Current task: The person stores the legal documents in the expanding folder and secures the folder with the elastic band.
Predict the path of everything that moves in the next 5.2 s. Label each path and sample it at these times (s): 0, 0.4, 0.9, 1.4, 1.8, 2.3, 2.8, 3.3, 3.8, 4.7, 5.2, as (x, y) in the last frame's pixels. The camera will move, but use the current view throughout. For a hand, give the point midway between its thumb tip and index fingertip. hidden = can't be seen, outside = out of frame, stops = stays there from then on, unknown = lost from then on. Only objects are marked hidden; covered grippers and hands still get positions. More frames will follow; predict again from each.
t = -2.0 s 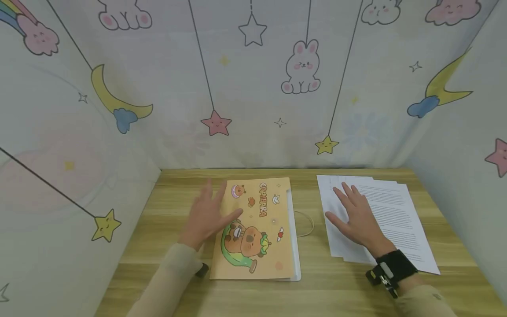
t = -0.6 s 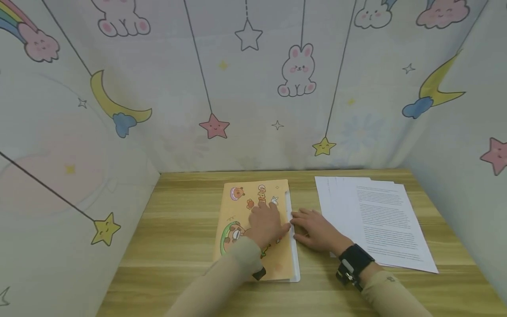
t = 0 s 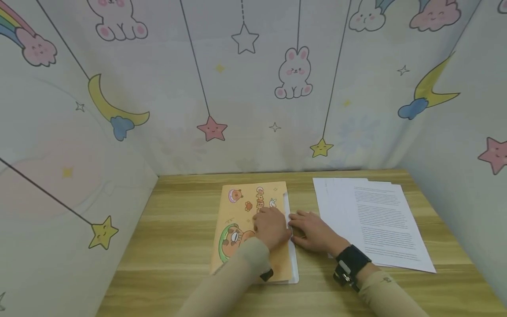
left hand: (274, 220) (279, 224) (283, 223) (281, 222) (275, 216) (270, 210) (266, 206) (258, 200) (248, 195) (239, 191) (240, 191)

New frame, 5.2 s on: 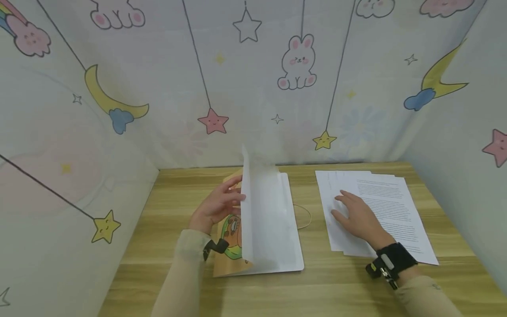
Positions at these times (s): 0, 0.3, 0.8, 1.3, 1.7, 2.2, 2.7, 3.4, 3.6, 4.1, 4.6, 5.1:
printed white document sheet: (387, 217) (387, 217) (387, 217) (387, 217) (387, 217) (387, 216) (388, 216) (393, 215) (393, 214) (391, 210) (388, 207) (381, 200)
right hand: (328, 204) (355, 204) (392, 208) (398, 226) (398, 224) (398, 224) (406, 222) (420, 216) (421, 215) (420, 214) (415, 211) (406, 202)

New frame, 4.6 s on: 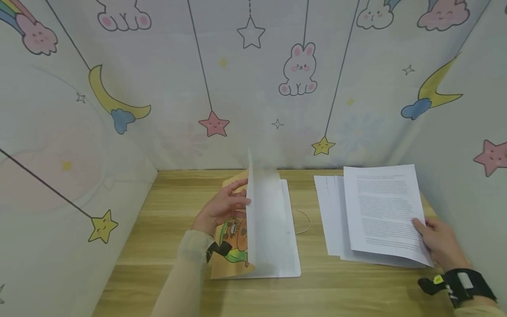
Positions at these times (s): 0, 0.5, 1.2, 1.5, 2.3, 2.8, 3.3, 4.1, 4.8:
printed white document sheet: (385, 212) (379, 205) (362, 197) (351, 195) (327, 196) (313, 198) (304, 203) (299, 208) (295, 207)
right hand: (412, 217) (403, 208) (383, 199) (371, 196) (348, 195) (336, 197) (324, 199) (320, 202) (315, 199)

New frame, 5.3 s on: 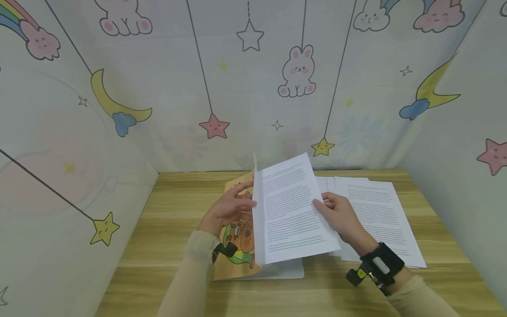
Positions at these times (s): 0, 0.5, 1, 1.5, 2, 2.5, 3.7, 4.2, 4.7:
printed white document sheet: (288, 210) (284, 211) (280, 212) (282, 210) (281, 210) (277, 211) stops
right hand: (308, 200) (306, 205) (302, 205) (304, 203) (301, 201) (297, 204) (294, 206) (299, 202) (300, 200)

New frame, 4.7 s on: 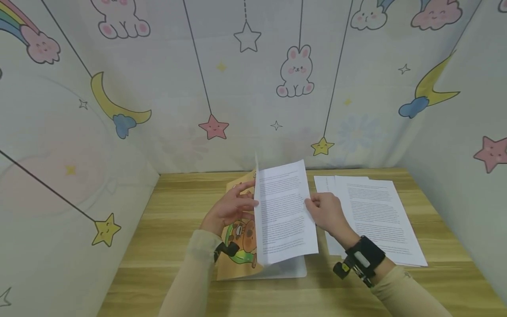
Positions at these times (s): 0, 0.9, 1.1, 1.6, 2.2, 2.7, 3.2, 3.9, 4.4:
right hand: (300, 200) (299, 193) (297, 194) (298, 195) (299, 194) (297, 196) (292, 199) stops

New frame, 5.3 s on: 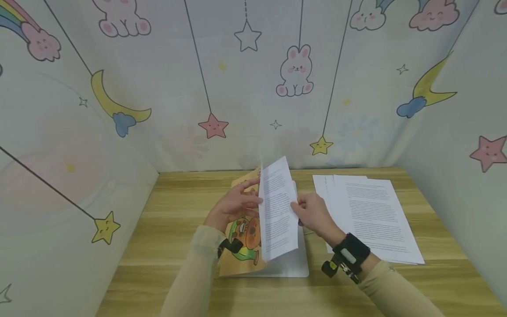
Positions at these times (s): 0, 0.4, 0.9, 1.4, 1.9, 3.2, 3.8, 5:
right hand: (287, 207) (285, 205) (284, 203) (280, 203) (277, 206) (275, 217) (274, 218) (286, 208)

